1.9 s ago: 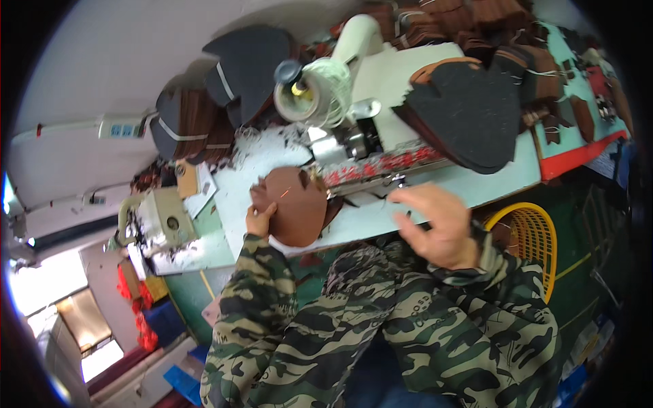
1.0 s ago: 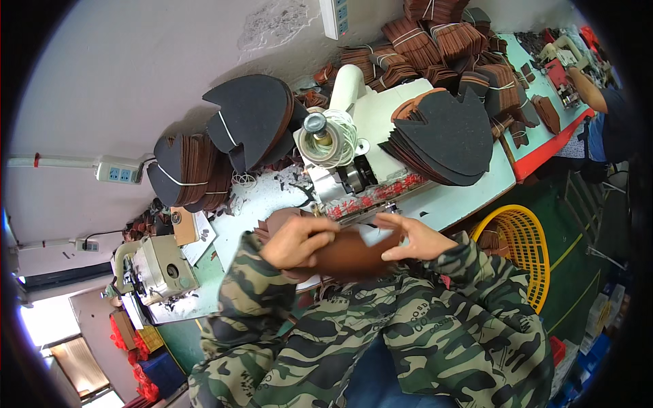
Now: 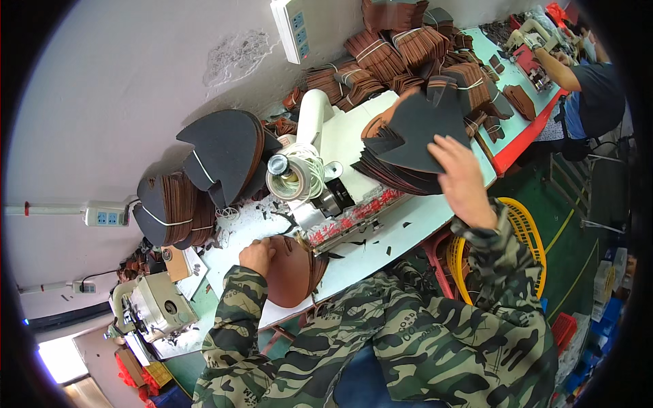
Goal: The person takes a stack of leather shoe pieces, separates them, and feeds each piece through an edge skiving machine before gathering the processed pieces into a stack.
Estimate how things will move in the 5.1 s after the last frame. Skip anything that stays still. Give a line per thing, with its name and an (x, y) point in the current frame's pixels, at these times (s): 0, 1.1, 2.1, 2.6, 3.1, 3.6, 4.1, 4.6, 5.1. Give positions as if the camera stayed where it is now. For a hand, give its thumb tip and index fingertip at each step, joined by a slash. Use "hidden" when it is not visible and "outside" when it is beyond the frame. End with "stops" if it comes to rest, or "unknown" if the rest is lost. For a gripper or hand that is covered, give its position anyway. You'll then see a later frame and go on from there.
brown leather shoe piece: (422, 133) (422, 146) hidden hidden hidden hidden hidden hidden hidden
brown leather shoe piece: (287, 271) (346, 249) (426, 146) (426, 146) hidden hidden hidden hidden hidden
brown leather shoe piece: hidden hidden (319, 289) (351, 247) (431, 136) (430, 144) (430, 144) hidden hidden
brown leather shoe piece: hidden hidden hidden hidden (288, 272) (298, 292) (346, 248) (428, 140) (430, 145)
brown leather shoe piece: hidden hidden hidden hidden hidden hidden hidden (287, 270) (302, 297)
left hand: (274, 255)/(268, 244) (319, 210)/(317, 220) (311, 269)/(314, 261) (318, 210)/(315, 216) (274, 255)/(266, 246) (300, 272)/(301, 264) (313, 211)/(309, 217) (268, 245)/(260, 240) (304, 277)/(304, 273)
right hand: (446, 177)/(440, 147) (365, 258)/(359, 259) (373, 268)/(360, 240) (365, 231)/(359, 230) (447, 184)/(444, 154) (384, 252)/(377, 224) (365, 237)/(359, 235) (465, 182)/(454, 158) (394, 259)/(381, 220)

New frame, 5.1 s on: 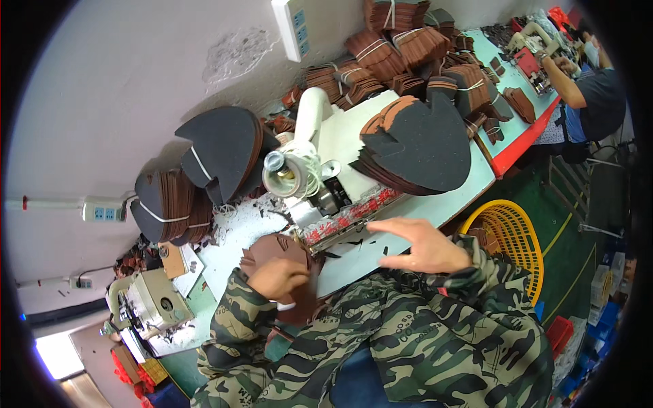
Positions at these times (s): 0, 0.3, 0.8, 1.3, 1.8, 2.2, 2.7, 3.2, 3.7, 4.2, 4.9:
brown leather shoe piece: (298, 296) (345, 257) (343, 247) (429, 143) (428, 144) (428, 144) (428, 144) hidden hidden hidden hidden
brown leather shoe piece: hidden hidden hidden (283, 269) (295, 280) (343, 252) (352, 237) (431, 142) (431, 142) (431, 142) hidden
brown leather shoe piece: hidden hidden hidden hidden hidden hidden hidden (282, 270) (297, 290) (343, 246) (430, 137)
left hand: (300, 276)/(300, 272) (309, 242)/(313, 243) (315, 209)/(313, 218) (263, 251)/(258, 243) (285, 269)/(290, 259) (311, 222)/(310, 222) (291, 210)/(291, 216) (263, 251)/(256, 247) (297, 274)/(300, 267) (310, 218)/(307, 223) (268, 252)/(263, 243)
right hand: (391, 259)/(379, 219) (369, 250)/(363, 243) (360, 259)/(353, 260) (438, 191)/(434, 160) (387, 247)/(382, 219) (361, 234)/(357, 231) (380, 247)/(372, 243) (345, 202)/(349, 157) (305, 196)/(306, 148) (362, 228)/(361, 226) (435, 182)/(434, 148)

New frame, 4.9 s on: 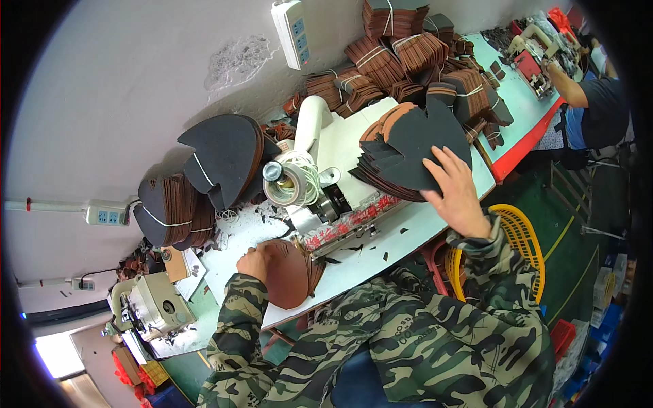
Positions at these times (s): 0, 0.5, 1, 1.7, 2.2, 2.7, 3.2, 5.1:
brown leather shoe piece: (285, 274) (285, 274) (285, 274) (344, 251) (348, 249) (426, 148) (427, 149) hidden
brown leather shoe piece: hidden hidden hidden hidden hidden (287, 275) (345, 265) (429, 148)
left hand: (270, 257)/(264, 248) (268, 259)/(264, 247) (268, 258)/(264, 251) (312, 225)/(311, 228) (311, 214)/(312, 221) (271, 258)/(267, 247) (318, 243)/(316, 246) (315, 217)/(314, 228)
right hand: (433, 189)/(432, 155) (403, 193)/(409, 162) (338, 212)/(345, 210) (363, 238)/(359, 235) (360, 270)/(354, 273) (428, 197)/(434, 162) (365, 254)/(360, 248) (363, 252)/(358, 254)

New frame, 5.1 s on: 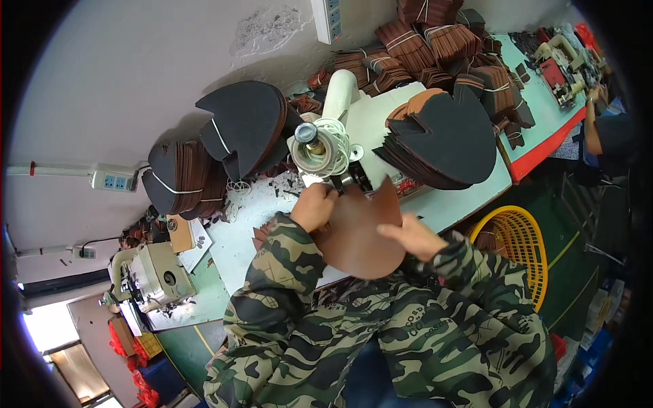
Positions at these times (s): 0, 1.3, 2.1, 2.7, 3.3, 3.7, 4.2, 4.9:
brown leather shoe piece: (360, 234) (457, 136) hidden hidden hidden hidden hidden hidden
brown leather shoe piece: hidden (357, 233) (459, 134) (460, 137) (460, 137) hidden hidden hidden
brown leather shoe piece: hidden hidden (297, 254) (357, 244) (371, 223) (460, 132) stops
brown leather shoe piece: hidden hidden hidden hidden hidden (300, 253) (354, 262) (361, 232)
left hand: (332, 195)/(330, 206) (327, 204)/(327, 209) (283, 237)/(278, 223) (332, 225)/(334, 223) (312, 191)/(312, 196) (283, 237)/(276, 226) (326, 246)/(332, 240) (330, 193)/(328, 204)
right hand: (378, 235)/(373, 237) (378, 221)/(373, 220) (460, 180)/(463, 148) (381, 243)/(370, 226) (395, 242)/(386, 237) (462, 182)/(465, 150) (387, 250)/(378, 223) (379, 245)/(372, 250)

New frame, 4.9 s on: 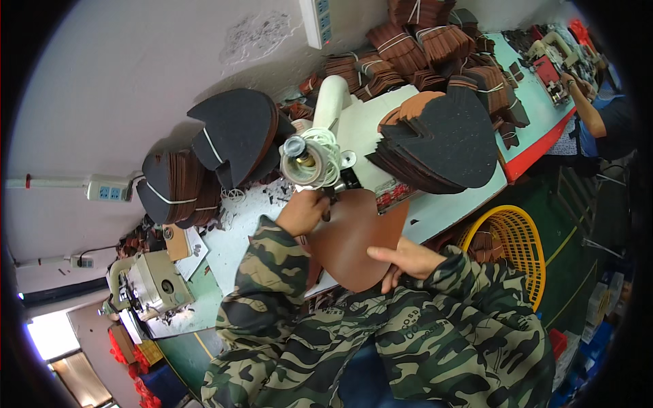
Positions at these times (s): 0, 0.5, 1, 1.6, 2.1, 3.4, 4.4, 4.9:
brown leather shoe piece: (355, 240) (462, 132) (462, 132) (462, 132) (462, 132) hidden hidden hidden
brown leather shoe piece: hidden (297, 261) (297, 261) (355, 236) (407, 183) (454, 139) hidden hidden
brown leather shoe piece: hidden hidden hidden hidden (303, 260) (356, 240) (455, 138) (455, 138)
brown leather shoe piece: hidden hidden hidden hidden hidden hidden (345, 266) (355, 239)
left hand: (324, 199)/(322, 211) (280, 242)/(277, 227) (283, 243)/(284, 231) (320, 212)/(319, 218) (288, 203)/(288, 204) (325, 197)/(322, 206) (316, 256)/(321, 251) (326, 201)/(323, 205)
right hand: (373, 251)/(367, 255) (438, 185)/(445, 150) (283, 163)/(288, 144) (373, 224)/(370, 220) (448, 211)/(432, 194) (370, 230)/(364, 226) (386, 259)/(374, 226) (377, 234)/(369, 231)

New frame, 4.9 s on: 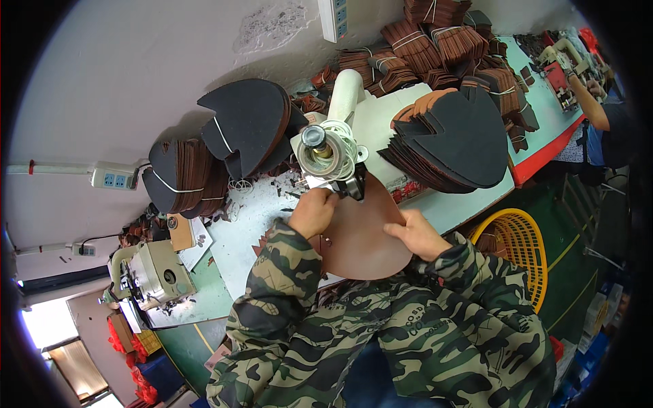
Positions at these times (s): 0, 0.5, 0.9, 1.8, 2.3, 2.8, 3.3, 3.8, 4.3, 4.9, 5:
brown leather shoe piece: (362, 235) (493, 137) (468, 137) (468, 137) hidden hidden hidden hidden hidden hidden hidden
brown leather shoe piece: hidden (297, 256) (304, 264) (378, 218) (469, 138) (469, 138) (469, 138) hidden hidden hidden hidden
brown leather shoe piece: hidden hidden hidden (309, 256) (309, 256) (365, 250) (362, 235) (476, 128) (471, 142) stops
brown leather shoe piece: hidden hidden hidden hidden hidden hidden hidden (302, 258) (327, 281) (360, 233) (358, 234)
left hand: (335, 195)/(331, 199) (282, 228)/(274, 221) (290, 250)/(289, 241) (304, 187)/(306, 193) (287, 238)/(284, 228) (335, 234)/(337, 231) (336, 194)/(332, 201) (290, 236)/(288, 224) (326, 261)/(327, 258) (329, 202)/(325, 208) (329, 200)/(325, 206)
right hand: (384, 231)/(376, 227) (507, 184)/(507, 149) (416, 237)/(413, 201) (405, 234)/(397, 232) (453, 193)/(457, 163) (387, 251)/(379, 234) (380, 231)/(371, 234) (484, 180)/(484, 148) (395, 254)/(388, 228) (382, 226)/(376, 220) (381, 228)/(374, 223)

